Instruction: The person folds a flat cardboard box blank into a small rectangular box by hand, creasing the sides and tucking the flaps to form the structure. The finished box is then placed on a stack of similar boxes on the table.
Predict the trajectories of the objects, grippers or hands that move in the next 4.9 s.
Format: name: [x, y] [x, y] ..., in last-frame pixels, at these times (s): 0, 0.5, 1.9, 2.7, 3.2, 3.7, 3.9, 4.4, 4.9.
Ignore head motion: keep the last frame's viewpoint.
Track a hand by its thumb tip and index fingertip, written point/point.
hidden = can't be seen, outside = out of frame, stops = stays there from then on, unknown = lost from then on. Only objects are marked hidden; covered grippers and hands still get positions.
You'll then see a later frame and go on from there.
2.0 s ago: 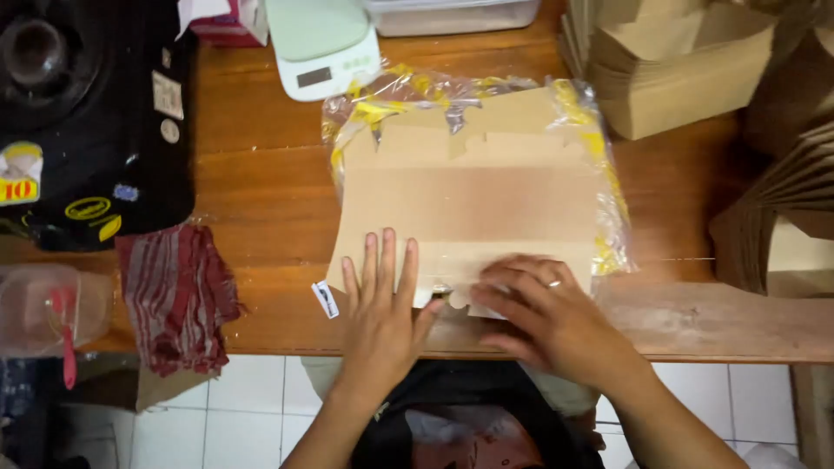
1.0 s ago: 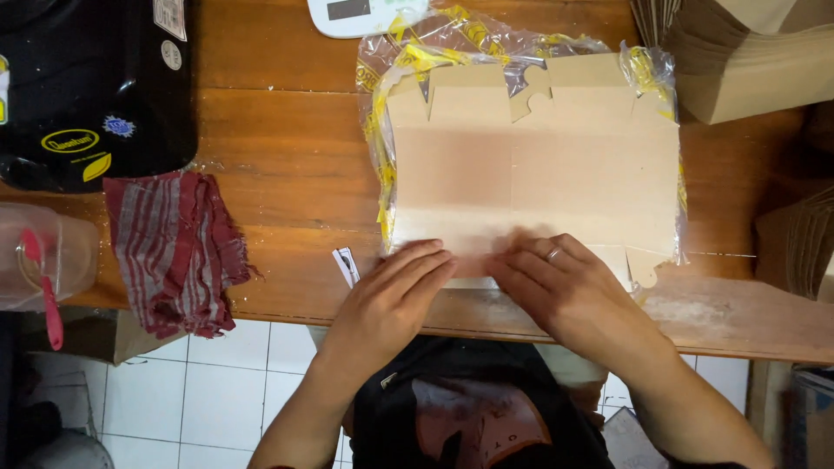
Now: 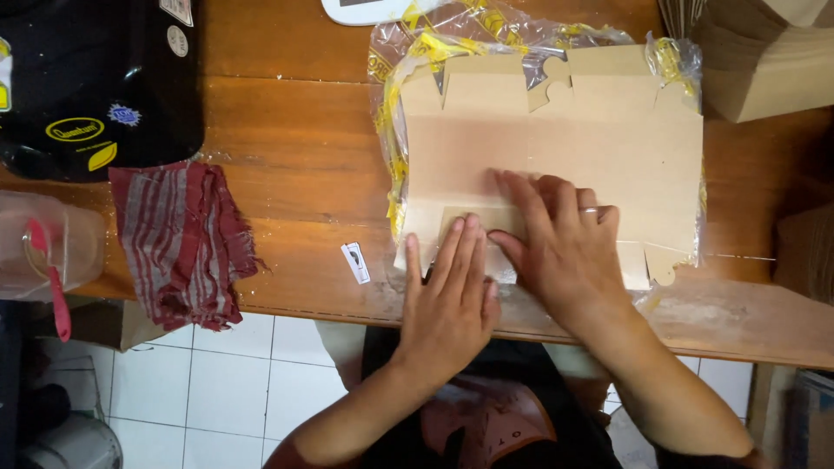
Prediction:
brown cardboard box blank: [553, 169] [556, 172] [552, 183] [549, 179] [571, 196] [583, 193] stops
left hand: [493, 281]/[487, 231] [499, 240]/[489, 225] [494, 233]/[468, 192] [492, 229]/[464, 128] [469, 144]/[441, 82] [463, 144]/[459, 136] [468, 170]/[467, 146] [457, 195]/[463, 140] [437, 301]/[458, 210]
right hand: [490, 232]/[510, 169] [515, 185]/[529, 135] [488, 165]/[484, 153] [498, 244]/[511, 126] [515, 249]/[526, 143] [517, 251]/[525, 145] [517, 251]/[524, 145] [481, 239]/[495, 142] [476, 236]/[495, 143]

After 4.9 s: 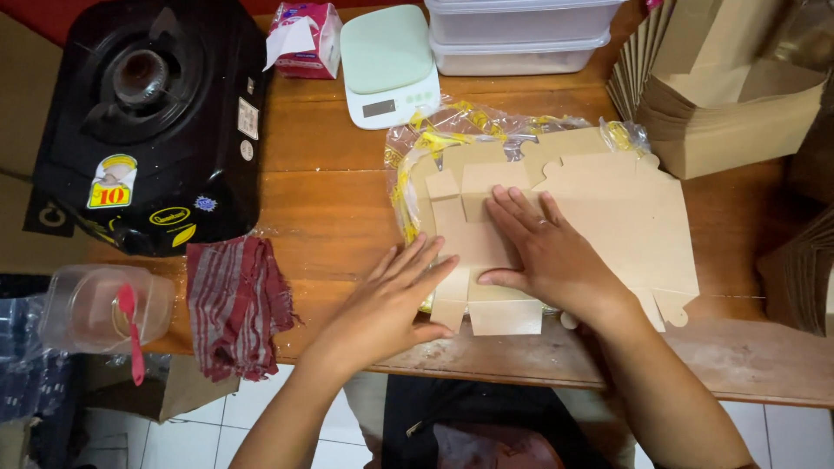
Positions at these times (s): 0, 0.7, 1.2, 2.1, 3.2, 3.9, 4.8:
left hand: [445, 339]/[457, 259] [436, 326]/[444, 298] [444, 311]/[444, 292] [439, 278]/[425, 249] [450, 277]/[459, 250] [533, 300]/[519, 271] [545, 316]/[554, 297]
right hand: [477, 282]/[486, 205] [483, 282]/[489, 202] [484, 282]/[491, 202] [480, 285]/[487, 201] [552, 202]/[560, 159] [548, 207]/[546, 201] [563, 260]/[565, 195]

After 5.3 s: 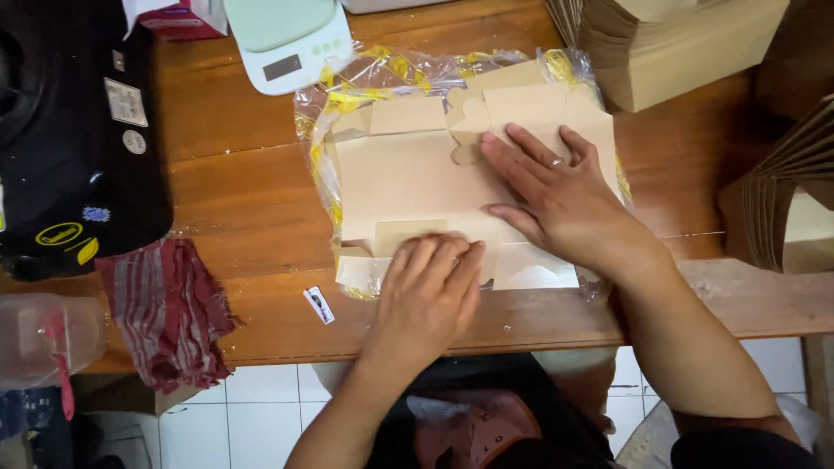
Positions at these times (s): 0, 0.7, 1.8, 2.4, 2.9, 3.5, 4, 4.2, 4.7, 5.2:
left hand: [477, 269]/[481, 246] [477, 280]/[477, 249] [487, 275]/[469, 245] [521, 302]/[491, 252] [513, 294]/[491, 250] [547, 281]/[494, 251] [533, 310]/[495, 243] [509, 290]/[494, 249] [504, 278]/[501, 252] [522, 253]/[524, 231]
right hand: [491, 211]/[485, 146] [490, 211]/[479, 155] [482, 247]/[482, 144] [520, 141]/[529, 84] [536, 120]/[552, 110] [513, 189]/[497, 144] [568, 180]/[567, 141] [556, 239]/[558, 180] [550, 277]/[539, 259] [537, 232]/[556, 166]

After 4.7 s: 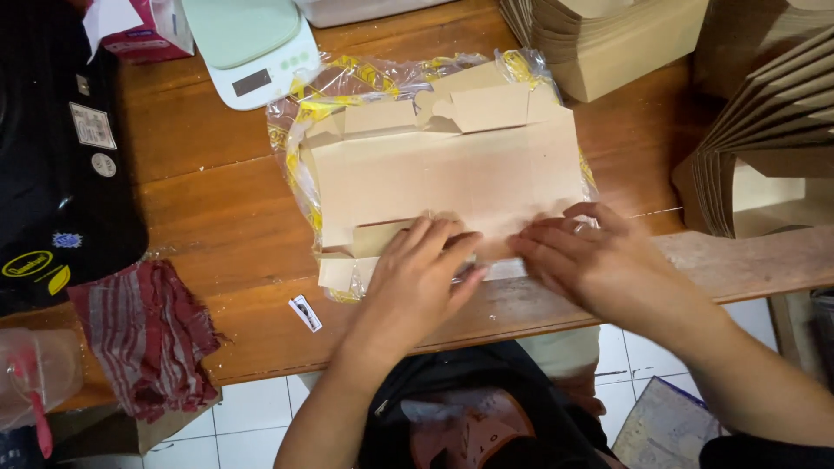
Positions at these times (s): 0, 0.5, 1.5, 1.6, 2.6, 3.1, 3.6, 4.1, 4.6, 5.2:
brown cardboard box blank: [448, 180] [447, 179] [449, 180] [448, 180] [439, 186] [434, 209] stops
left hand: [482, 266]/[477, 241] [498, 241]/[498, 219] [514, 222]/[518, 224] [509, 221]/[514, 224] [528, 255]/[522, 224] [511, 277]/[507, 248] [510, 278]/[502, 251] [510, 274]/[501, 250] [509, 272]/[504, 250] [496, 284]/[528, 242]
right hand: [525, 261]/[513, 244] [511, 221]/[522, 157] [551, 278]/[552, 227] [550, 268]/[553, 223] [557, 234]/[592, 176] [546, 174]/[545, 143] [526, 168]/[530, 128] [522, 177]/[509, 153] [514, 218]/[518, 175] [500, 190]/[513, 138]

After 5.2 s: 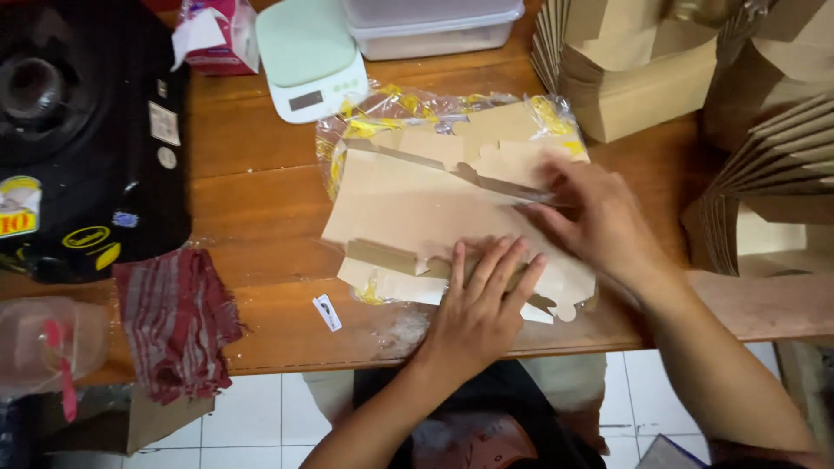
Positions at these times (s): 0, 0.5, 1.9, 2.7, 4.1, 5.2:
brown cardboard box blank: [459, 221] [474, 192] [465, 187] [461, 174] [486, 184] [483, 159]
left hand: [514, 293]/[547, 256] [425, 271]/[441, 252] [430, 240]/[430, 208] [415, 268]/[393, 231] [436, 253]/[423, 243] [481, 248]/[480, 213]
right hand: [523, 211]/[538, 166] [562, 219]/[562, 192] [511, 215]/[516, 191] [542, 242]/[553, 177] [561, 251]/[534, 224] [491, 216]/[496, 191]

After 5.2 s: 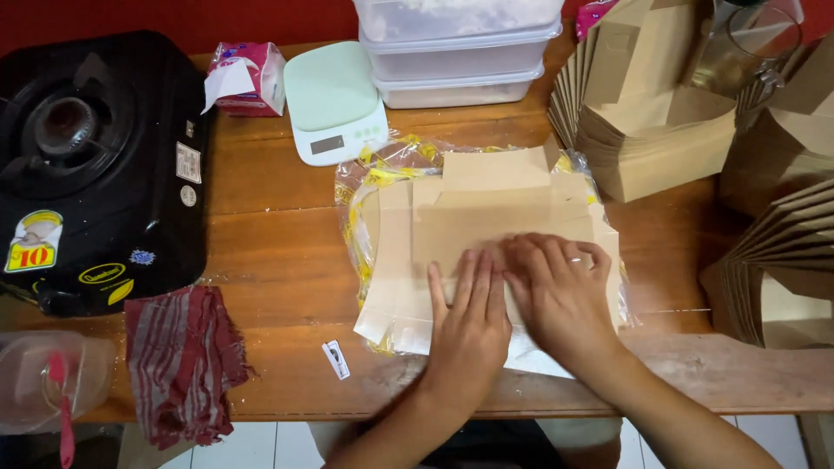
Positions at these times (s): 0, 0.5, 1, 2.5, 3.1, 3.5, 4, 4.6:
brown cardboard box blank: [502, 215] [502, 225] [511, 202] [511, 224] [494, 197] stops
left hand: [497, 304]/[498, 269] [443, 302]/[444, 280] [397, 242]/[420, 217] [440, 270]/[412, 271] [445, 247]/[410, 185] [495, 282]/[488, 244] [465, 266]/[470, 254] [466, 260]/[467, 246]
right hand: [508, 272]/[514, 247] [556, 280]/[611, 196] [612, 250]/[627, 252] [562, 263]/[579, 244] [530, 252]/[568, 186] [513, 278]/[500, 245] [536, 267]/[530, 240] [517, 269]/[519, 250]

